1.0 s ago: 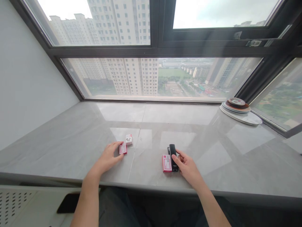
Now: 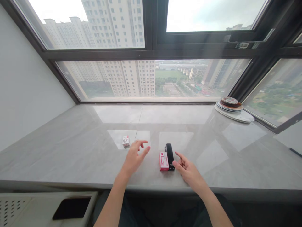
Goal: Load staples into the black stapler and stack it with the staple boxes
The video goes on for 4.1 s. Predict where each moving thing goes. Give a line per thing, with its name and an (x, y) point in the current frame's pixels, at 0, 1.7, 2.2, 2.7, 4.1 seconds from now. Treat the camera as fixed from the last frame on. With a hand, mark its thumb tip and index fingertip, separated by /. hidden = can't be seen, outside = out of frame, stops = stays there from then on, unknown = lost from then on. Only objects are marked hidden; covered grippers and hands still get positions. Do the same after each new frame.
black stapler: (169, 156) (222, 148) stops
pink staple box: (164, 165) (219, 157) (215, 155) stops
pink staple box: (164, 163) (218, 154) (216, 153) stops
pink staple box: (164, 160) (219, 151) stops
small white patterned box: (126, 141) hidden (209, 141) stops
right hand: (174, 161)/(175, 152) (219, 160)/(217, 155) (217, 159)/(218, 144) (171, 161)/(171, 148) unknown

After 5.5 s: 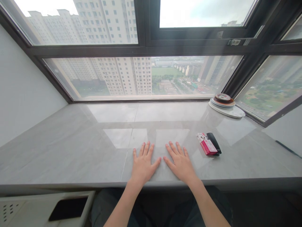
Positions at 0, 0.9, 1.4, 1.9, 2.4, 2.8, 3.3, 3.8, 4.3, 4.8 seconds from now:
black stapler: (214, 143) (214, 143) (175, 146) (174, 149) (176, 152) (175, 152) (177, 154) (153, 157) (167, 150) (167, 149)
pink staple box: (208, 150) (208, 150) (169, 152) (160, 152) (150, 152) (150, 152) (152, 153) (157, 157) (162, 162) (159, 162)
pink staple box: (209, 148) (209, 148) (169, 150) (152, 145) (136, 141) stops
pink staple box: (210, 146) (210, 146) (170, 147) (153, 147) (132, 138) (125, 153) (122, 154) stops
small white patterned box: (202, 137) (202, 137) (168, 139) (152, 138) (150, 135) stops
left hand: (159, 158)/(155, 144) (158, 158)/(156, 145) (156, 153)/(154, 144) (156, 148)/(151, 139) (136, 137)/(132, 132) (131, 151)/(130, 146) (156, 156)/(153, 148) (159, 170)/(160, 154) (157, 169)/(157, 161) (153, 169)/(155, 161)
right hand: (166, 158)/(166, 145) (216, 138)/(215, 140) (175, 143)/(174, 141) (175, 144)/(174, 143) (178, 147)/(177, 146) (175, 149)/(176, 146) (176, 152)/(178, 146) (150, 151)/(152, 148) (188, 145)/(182, 149) (167, 158)/(170, 164)

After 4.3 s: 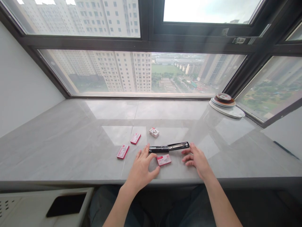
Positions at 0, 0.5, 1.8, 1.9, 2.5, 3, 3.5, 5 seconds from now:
black stapler: (168, 148) (169, 147) (169, 147) (169, 147) (169, 147) (170, 147) (158, 146) (173, 146)
pink staple box: (164, 160) (160, 160) (156, 160) (155, 161) (163, 160) (162, 158) (161, 158) hidden
left hand: (158, 167)/(158, 159) (154, 167)/(156, 159) (153, 166)/(156, 158) (153, 165)/(156, 158) (151, 158)/(151, 164) (159, 158)/(160, 150) (164, 162)/(161, 154) (154, 142)/(149, 130)
right hand: (190, 144)/(183, 147) (168, 156)/(171, 162) (154, 151)/(153, 153) (156, 157)/(156, 159) (171, 157)/(173, 163) (183, 147)/(182, 143) (159, 148)/(161, 145) (170, 142)/(170, 144)

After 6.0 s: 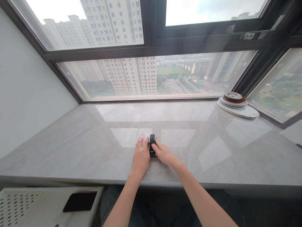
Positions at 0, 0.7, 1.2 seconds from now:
black stapler: (152, 145) (128, 145) (129, 145)
small white patterned box: (147, 137) (124, 137) (124, 139)
left hand: (147, 147)/(150, 137) (123, 145)/(126, 137) (122, 148)/(123, 138)
right hand: (153, 145)/(150, 141) (129, 145)/(128, 144) unknown

